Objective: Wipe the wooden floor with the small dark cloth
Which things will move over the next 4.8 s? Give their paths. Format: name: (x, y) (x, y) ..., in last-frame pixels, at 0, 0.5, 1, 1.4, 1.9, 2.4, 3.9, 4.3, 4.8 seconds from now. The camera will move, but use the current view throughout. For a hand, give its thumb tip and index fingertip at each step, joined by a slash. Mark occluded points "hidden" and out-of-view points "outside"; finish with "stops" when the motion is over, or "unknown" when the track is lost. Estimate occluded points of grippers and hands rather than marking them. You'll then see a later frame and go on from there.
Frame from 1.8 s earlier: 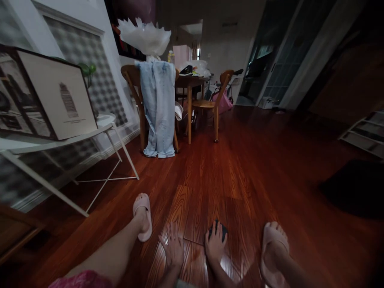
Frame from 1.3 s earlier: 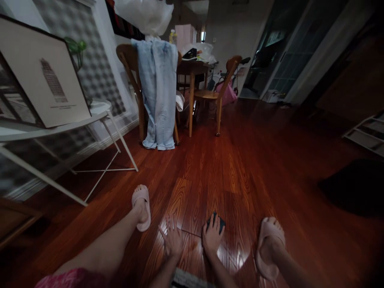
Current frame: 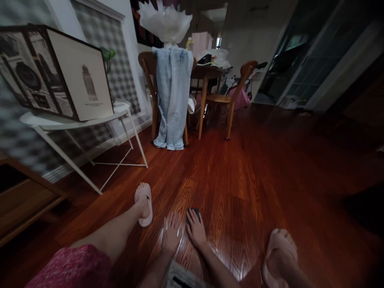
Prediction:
small dark teal cloth: (194, 218) (250, 218) (175, 189) (206, 190) (194, 223) (212, 205) (226, 217) (226, 221) (204, 216)
left hand: (178, 228)/(181, 215) (177, 231)/(180, 217) (177, 231)/(180, 215) (176, 230)/(180, 216) (176, 230)/(180, 216) (175, 230)/(179, 216) (162, 196)/(162, 188) (163, 204)/(166, 189) (173, 224)/(179, 209)
right hand: (188, 223)/(185, 212) (243, 211)/(249, 206) (170, 192)/(169, 185) (201, 192)/(200, 185) (189, 231)/(186, 217) (206, 211)/(203, 202) (222, 222)/(220, 212) (218, 220)/(224, 211) (201, 222)/(198, 212)

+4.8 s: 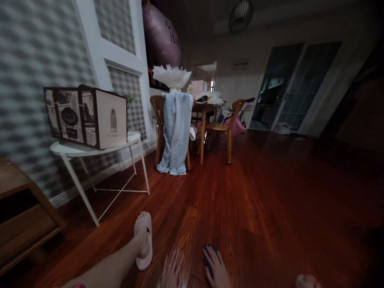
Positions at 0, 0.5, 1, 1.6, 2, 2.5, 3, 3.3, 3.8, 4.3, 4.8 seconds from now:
small dark teal cloth: (211, 256) (242, 274) (197, 278) (196, 274) (162, 244) (200, 276) (189, 269) (190, 260) (203, 281) (160, 241) (202, 268)
left hand: (175, 268)/(181, 246) (166, 234)/(166, 221) (176, 271)/(183, 254) outside/(209, 269) (175, 247)/(170, 232) outside/(208, 268) (195, 284)/(195, 259) (193, 273)/(195, 250) outside/(205, 267) (176, 251)/(172, 235) (205, 283)/(205, 257)
right hand: (208, 265)/(203, 250) (230, 269)/(233, 255) (219, 275)/(214, 258) (225, 282)/(220, 260) stops

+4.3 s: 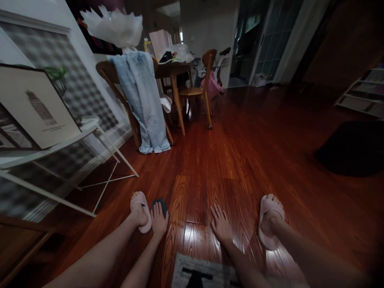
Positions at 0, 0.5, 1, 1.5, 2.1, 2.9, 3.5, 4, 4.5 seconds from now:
small dark teal cloth: (159, 210) (196, 216) (185, 215) (169, 206) (194, 213) (196, 219) (174, 213) (172, 206) (200, 221)
left hand: (173, 212)/(167, 202) (199, 224)/(197, 208) (192, 221)/(183, 207) (175, 207)/(168, 199) (200, 220)/(193, 206) (207, 229)/(201, 211) (185, 218)/(177, 206) (180, 209)/(176, 198) (207, 233)/(204, 215)

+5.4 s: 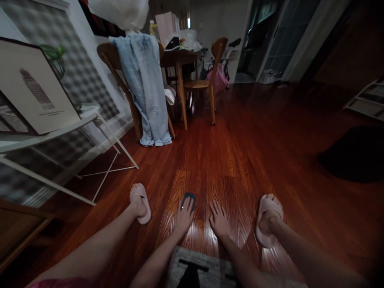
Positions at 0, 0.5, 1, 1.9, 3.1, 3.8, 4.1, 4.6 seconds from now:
small dark teal cloth: (188, 204) (189, 209) (159, 197) (166, 198) (197, 214) (245, 201) (188, 208) (253, 193)
left hand: (191, 211)/(191, 199) (195, 219)/(193, 205) (176, 203)/(172, 195) (170, 202)/(170, 192) (171, 209)/(168, 201) (157, 194)/(154, 187) (160, 198)/(157, 192) (164, 204)/(161, 197)
right hand: (212, 218)/(209, 204) (212, 216)/(209, 202) (213, 215)/(209, 202) (213, 215)/(209, 202) (202, 215)/(198, 203) (234, 199)/(241, 193) (186, 216)/(184, 204) (241, 191)/(245, 184)

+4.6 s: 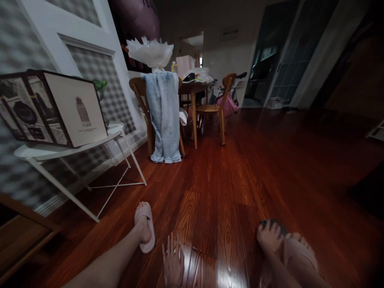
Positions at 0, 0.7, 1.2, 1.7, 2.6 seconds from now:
small dark teal cloth: (273, 230) (188, 221) (262, 233) (203, 233) (200, 255)
left hand: (169, 230)/(166, 221) (181, 256)/(182, 237) (180, 255)/(181, 237) (174, 239)/(172, 223) (179, 252)/(178, 236)
right hand: (258, 225)/(261, 216) (189, 230)/(183, 221) (252, 231)/(256, 223) (199, 241)/(197, 229) (198, 271)/(192, 252)

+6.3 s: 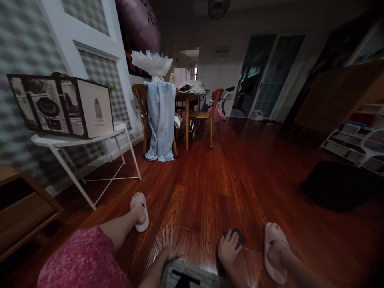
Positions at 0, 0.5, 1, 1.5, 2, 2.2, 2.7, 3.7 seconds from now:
small dark teal cloth: (235, 238) (223, 223) (198, 225) (247, 235) (185, 231) (217, 222) (202, 226) (192, 230)
right hand: (224, 238)/(229, 230) (219, 228)/(217, 220) (191, 234)/(190, 223) (239, 233)/(242, 226) (183, 241)/(178, 230) (212, 229)/(210, 220) (196, 234)/(196, 224) (188, 238)/(186, 227)

